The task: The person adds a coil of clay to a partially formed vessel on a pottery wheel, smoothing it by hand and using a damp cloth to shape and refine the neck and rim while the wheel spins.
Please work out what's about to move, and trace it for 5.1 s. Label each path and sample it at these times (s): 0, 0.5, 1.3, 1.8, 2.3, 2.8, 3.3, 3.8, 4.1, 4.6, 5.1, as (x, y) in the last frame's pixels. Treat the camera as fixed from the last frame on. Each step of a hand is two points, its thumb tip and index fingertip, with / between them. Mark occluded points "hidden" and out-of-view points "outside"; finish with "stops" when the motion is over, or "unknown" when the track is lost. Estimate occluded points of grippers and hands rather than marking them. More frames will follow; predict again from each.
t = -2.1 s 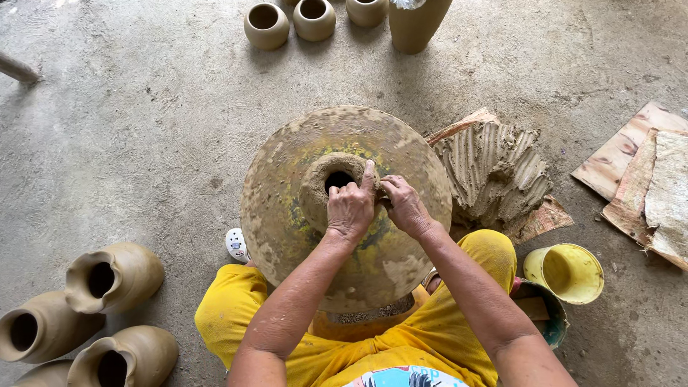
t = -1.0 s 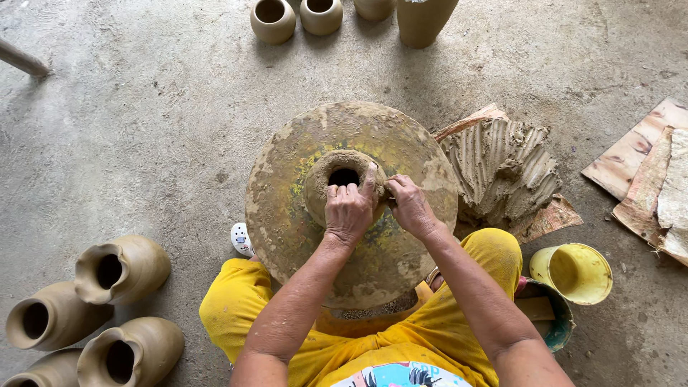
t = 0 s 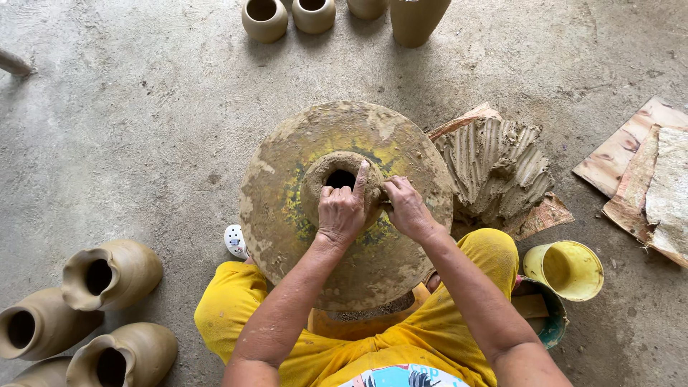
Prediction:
clay coil: (383, 195) (387, 190) (388, 186) (388, 179) (389, 199) (388, 184) (382, 204) (370, 256) (613, 190) (622, 167) (382, 168)
left hand: (362, 193)/(362, 160) (371, 199)/(370, 167) (366, 197)/(370, 168) (371, 211)/(374, 180) (376, 204)/(365, 168) (364, 197)/(368, 171) (354, 193)/(365, 166) (292, 174)/(272, 151) (316, 175)/(297, 152) (307, 168)/(305, 163) (288, 185)/(268, 166)
right hand: (393, 205)/(384, 187) (399, 197)/(385, 181) (397, 193)/(385, 179) (394, 182)/(384, 169) (392, 207)/(389, 184) (394, 188)/(386, 177) (390, 221)/(382, 208) (357, 270)/(359, 265) (596, 191)/(594, 176) (571, 197)/(621, 171) (386, 176)/(377, 166)

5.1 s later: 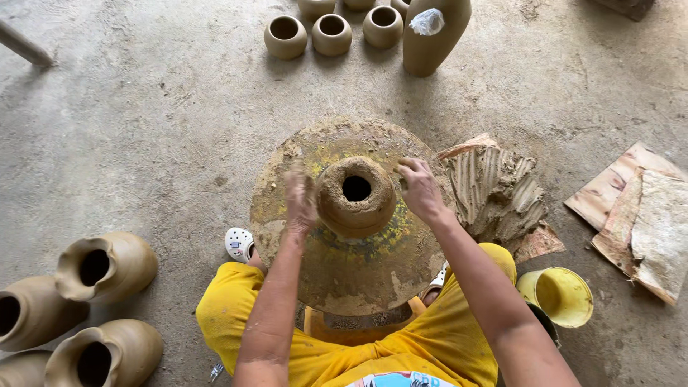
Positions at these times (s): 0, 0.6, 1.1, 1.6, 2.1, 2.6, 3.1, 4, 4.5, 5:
round pottery wheel: (354, 215) (360, 204) stops
partly formed clay vessel: (356, 196) (360, 184) stops
left hand: (313, 177)/(293, 158) (279, 219)/(245, 225) (263, 228)/(241, 232) (289, 256)/(271, 268) (283, 269)/(274, 269) (284, 269)/(274, 270) (277, 265)/(267, 263) (263, 226)/(245, 229) (299, 264)/(283, 272) (287, 257)/(279, 258)

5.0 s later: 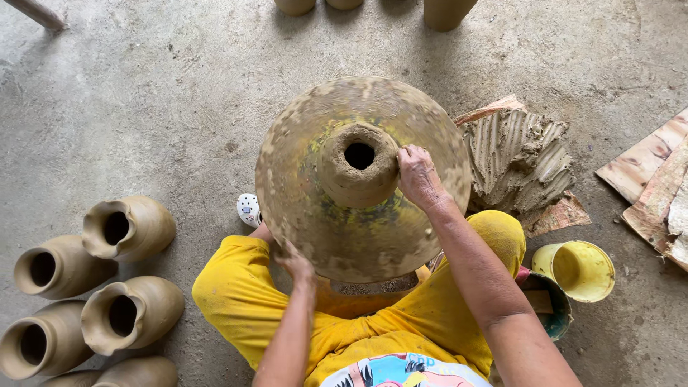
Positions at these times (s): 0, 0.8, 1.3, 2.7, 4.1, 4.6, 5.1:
left hand: (289, 239)/(282, 240) (271, 227)/(254, 234) (283, 262)/(267, 257) (313, 264)/(289, 251) (302, 245)/(278, 232) (301, 234)/(278, 225) (281, 196)/(251, 198)
right hand: (405, 170)/(401, 159) (408, 170)/(402, 155) (415, 167)/(415, 165) (394, 208)/(402, 163) (382, 225)/(401, 171) (375, 232)/(398, 176) (404, 194)/(406, 178)

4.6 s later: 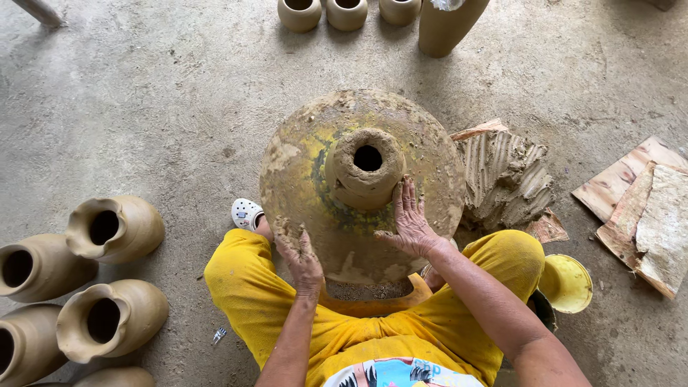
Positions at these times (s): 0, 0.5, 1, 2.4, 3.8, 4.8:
left hand: (302, 233)/(279, 224) (281, 197)/(250, 198) (290, 219)/(264, 224) (281, 225)/(256, 229) (352, 136)/(361, 114) (358, 157)/(367, 104)
right hand: (374, 236)/(399, 183) (404, 201)/(406, 186) (405, 182)/(409, 163) (521, 154)/(538, 137) (431, 226)/(423, 202) (413, 261)/(410, 237)

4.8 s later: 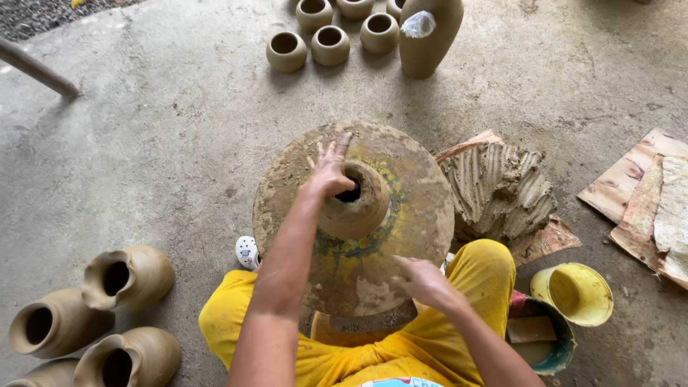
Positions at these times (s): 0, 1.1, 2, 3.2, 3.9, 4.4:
round pottery wheel: (354, 218) (327, 190) (339, 244) (341, 207) (346, 207) (349, 205)
partly formed clay vessel: (350, 198) (339, 193) (339, 193) (330, 190) stops
muddy damp cloth: hidden hidden (507, 255) (351, 150) (350, 145) (347, 143)
left hand: (340, 181)/(341, 129) (313, 299)/(311, 273) (246, 240)/(212, 229) (279, 291)/(259, 293) (245, 211)/(217, 209) (293, 272)/(272, 285)
right hand: (406, 278)/(402, 253) (473, 312)/(473, 308) (506, 264)/(498, 247) (349, 164)/(349, 139) (350, 166)/(344, 135) (348, 163)/(341, 132)

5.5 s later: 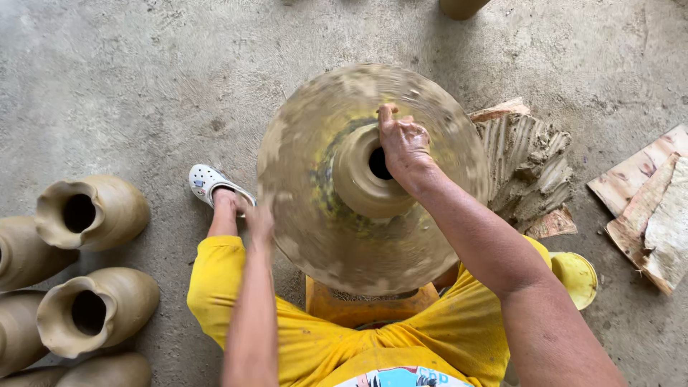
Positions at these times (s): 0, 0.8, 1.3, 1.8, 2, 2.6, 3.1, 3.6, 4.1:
left hand: (275, 190)/(242, 184) (400, 319)/(396, 312) (324, 190)/(310, 176) (332, 261)/(286, 259) (279, 191)/(231, 185) (278, 203)/(246, 197) (280, 185)/(245, 180) (327, 257)/(295, 260) (300, 242)/(274, 248)

